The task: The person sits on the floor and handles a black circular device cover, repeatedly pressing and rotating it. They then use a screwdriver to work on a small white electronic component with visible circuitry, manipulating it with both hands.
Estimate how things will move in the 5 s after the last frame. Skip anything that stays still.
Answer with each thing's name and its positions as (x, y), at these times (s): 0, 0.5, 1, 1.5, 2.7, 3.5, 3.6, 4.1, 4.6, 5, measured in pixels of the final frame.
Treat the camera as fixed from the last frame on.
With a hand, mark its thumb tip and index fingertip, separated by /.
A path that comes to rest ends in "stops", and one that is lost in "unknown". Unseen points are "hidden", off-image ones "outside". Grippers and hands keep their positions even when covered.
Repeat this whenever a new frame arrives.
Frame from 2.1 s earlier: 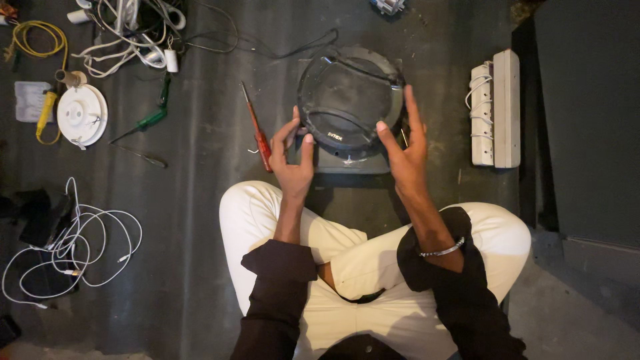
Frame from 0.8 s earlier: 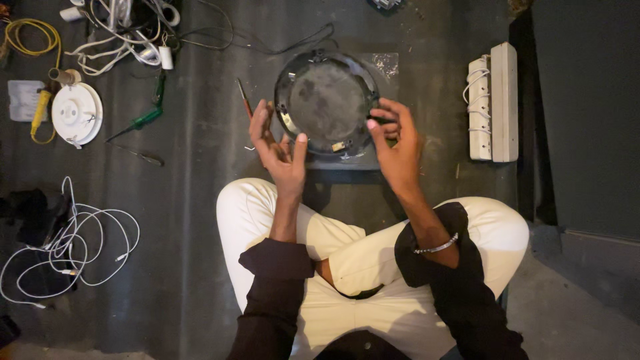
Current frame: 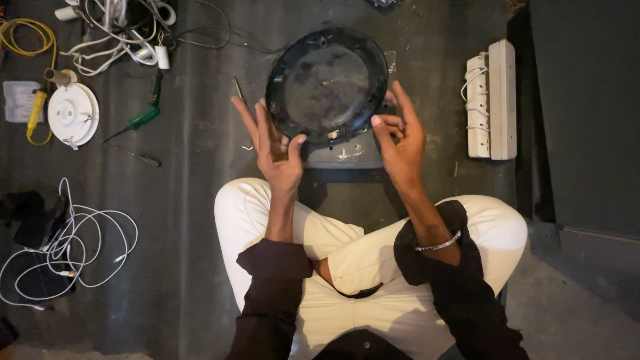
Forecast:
round black speaker grille cover: (328, 86) (333, 87) (337, 88) (327, 84) (340, 60) (338, 60) (335, 62) (334, 66) (331, 76) (331, 79)
left hand: (302, 132)/(259, 104) (303, 135)/(262, 106) (308, 137)/(262, 104) (300, 135)/(254, 103) (294, 105)/(275, 67) (284, 107)/(271, 71) (283, 108)/(269, 71) (281, 106)/(274, 75) (274, 106)/(274, 83) (265, 106)/(274, 82)
right hand: (375, 119)/(398, 83) (373, 121)/(404, 80) (372, 126)/(412, 78) (368, 125)/(401, 79) (366, 119)/(408, 74) (368, 119)/(400, 78) (366, 119)/(397, 77) (367, 116)/(393, 84) (374, 112)/(386, 95) (374, 113)/(386, 96)

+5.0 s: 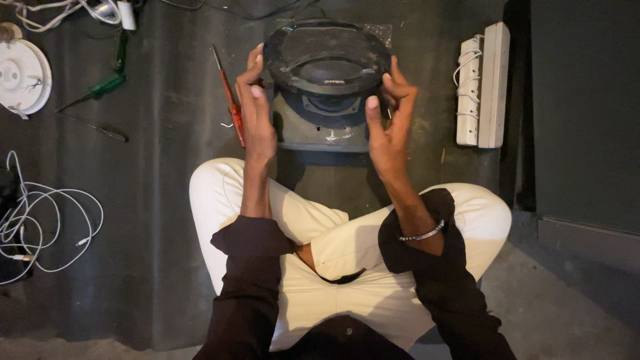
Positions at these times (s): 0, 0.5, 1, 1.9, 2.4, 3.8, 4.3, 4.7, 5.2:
round black speaker grille cover: (327, 58) (325, 38) (325, 41) (327, 76) (326, 79) (331, 83) (332, 86) (346, 87) (338, 93)
left hand: (254, 85)/(264, 57) (251, 89)/(253, 48) (251, 94)/(252, 51) (281, 100)/(269, 94) (288, 98)/(269, 91) (284, 104)/(276, 106) (294, 105)/(264, 80) (289, 99)/(264, 77) (291, 105)/(267, 84)
right hand: (371, 99)/(384, 81) (373, 95)/(388, 54) (369, 98)/(387, 59) (354, 108)/(376, 95) (351, 111)/(361, 91) (352, 111)/(370, 90) (356, 107)/(395, 87) (370, 101)/(414, 84) (388, 94)/(428, 89)

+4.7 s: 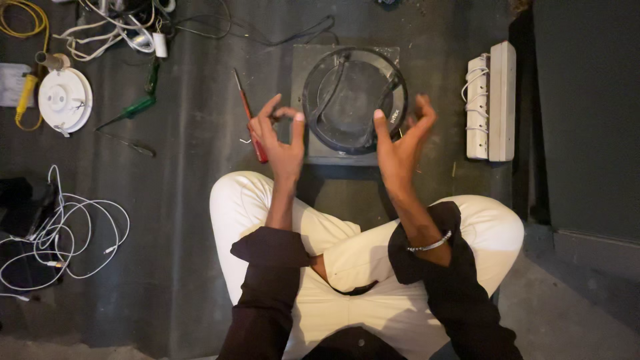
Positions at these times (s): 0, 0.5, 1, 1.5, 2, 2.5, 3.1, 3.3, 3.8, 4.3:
round black speaker grille cover: (355, 101) (348, 107) (355, 101) (343, 96) (345, 95) (347, 95) (349, 94) (350, 94) (345, 97) (344, 101)
left hand: (301, 113)/(279, 93) (304, 118)/(281, 99) (283, 112)/(273, 91) (299, 113)/(282, 90) (298, 113)/(290, 93) (307, 110)/(292, 91) (308, 108)/(312, 87) (315, 110)/(312, 88) (312, 114)/(310, 99) (312, 117)/(308, 102)
right hand: (379, 114)/(421, 96) (396, 107)/(435, 101) (396, 113)/(427, 101) (373, 120)/(384, 95) (356, 125)/(379, 100) (357, 131)/(360, 107) (339, 144)/(362, 99) (342, 144)/(358, 105) (341, 149)/(354, 112) (344, 155)/(354, 115)

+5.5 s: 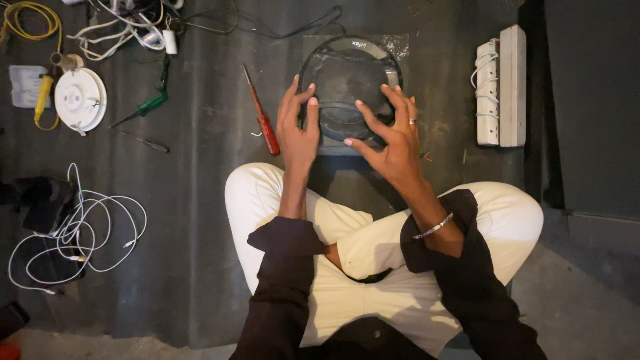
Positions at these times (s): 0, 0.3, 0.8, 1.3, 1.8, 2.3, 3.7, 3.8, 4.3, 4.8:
short green-handled screwdriver: (426, 152) (426, 152) hidden hidden hidden hidden (439, 104) (456, 93) (401, 110) (402, 118)
left hand: (314, 100)/(314, 89) (308, 98)/(309, 84) (308, 102)/(310, 91) (328, 113)/(318, 98) (317, 105)/(308, 87) (329, 113)/(315, 95) (356, 147)/(343, 130) (359, 147)/(346, 128) (352, 129)/(335, 104) (342, 125)/(332, 104)
right hand: (348, 145)/(357, 106) (345, 140)/(353, 104) (346, 148)/(353, 112) (364, 152)/(366, 113) (347, 150)/(351, 112) (361, 147)/(361, 109) (436, 115)/(446, 105) (445, 97)/(449, 83) (379, 115)/(389, 93) (376, 115)/(390, 100)

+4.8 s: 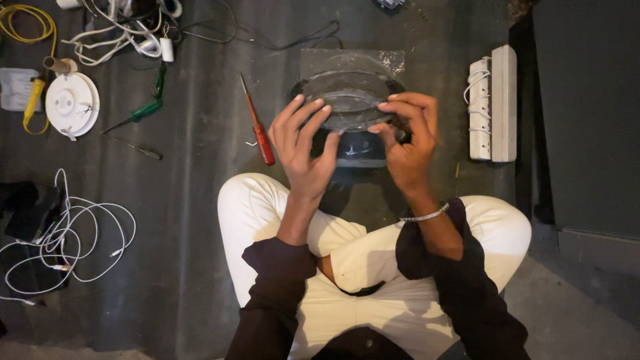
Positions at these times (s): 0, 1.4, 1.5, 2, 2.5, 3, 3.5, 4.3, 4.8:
short green-handled screwdriver: (396, 126) (394, 143) (390, 142) (382, 141) (380, 141) (378, 142) (380, 137) (378, 130) (367, 137)
left hand: (337, 131)/(328, 110) (330, 150)/(335, 139) (330, 154)/(332, 139) (334, 156)/(334, 139) (337, 154)/(333, 137) (335, 151)/(334, 134) (343, 157)/(335, 137) (341, 156)/(335, 138) (340, 152)/(333, 137)
right hand: (371, 122)/(385, 108) (375, 145)/(382, 134) (373, 145)/(383, 137) (375, 149)/(376, 134) (373, 151)/(373, 132) (370, 150)/(370, 132) (369, 150)/(374, 129) (359, 146)/(372, 129) (357, 145)/(365, 133)

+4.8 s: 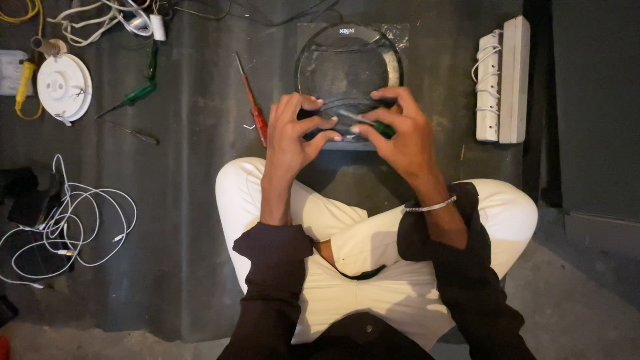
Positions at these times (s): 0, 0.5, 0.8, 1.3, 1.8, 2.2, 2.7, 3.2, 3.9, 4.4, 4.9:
short green-handled screwdriver: (368, 122) (353, 123) (351, 126) (347, 122) (388, 92) (374, 93) (383, 88) (383, 83) (388, 62) (354, 32) (391, 26)
left hand: (340, 139)/(332, 122) (345, 142)/(323, 114) (346, 143)/(319, 102) (345, 145)/(317, 88) (344, 135)/(295, 77) (296, 87)/(294, 78) (302, 82)/(295, 75) (310, 84)/(313, 59) (369, 75)/(344, 43) (369, 78)/(332, 41) (369, 74)/(338, 40)
right hand: (358, 131)/(366, 118) (358, 120)/(347, 115) (355, 122)/(349, 121) (351, 124)/(341, 122) (385, 86)/(384, 76) (358, 105)/(378, 74) (358, 107)/(380, 78) (359, 108)/(383, 78) (406, 28)/(395, 26) (356, 9)/(354, 10) outside

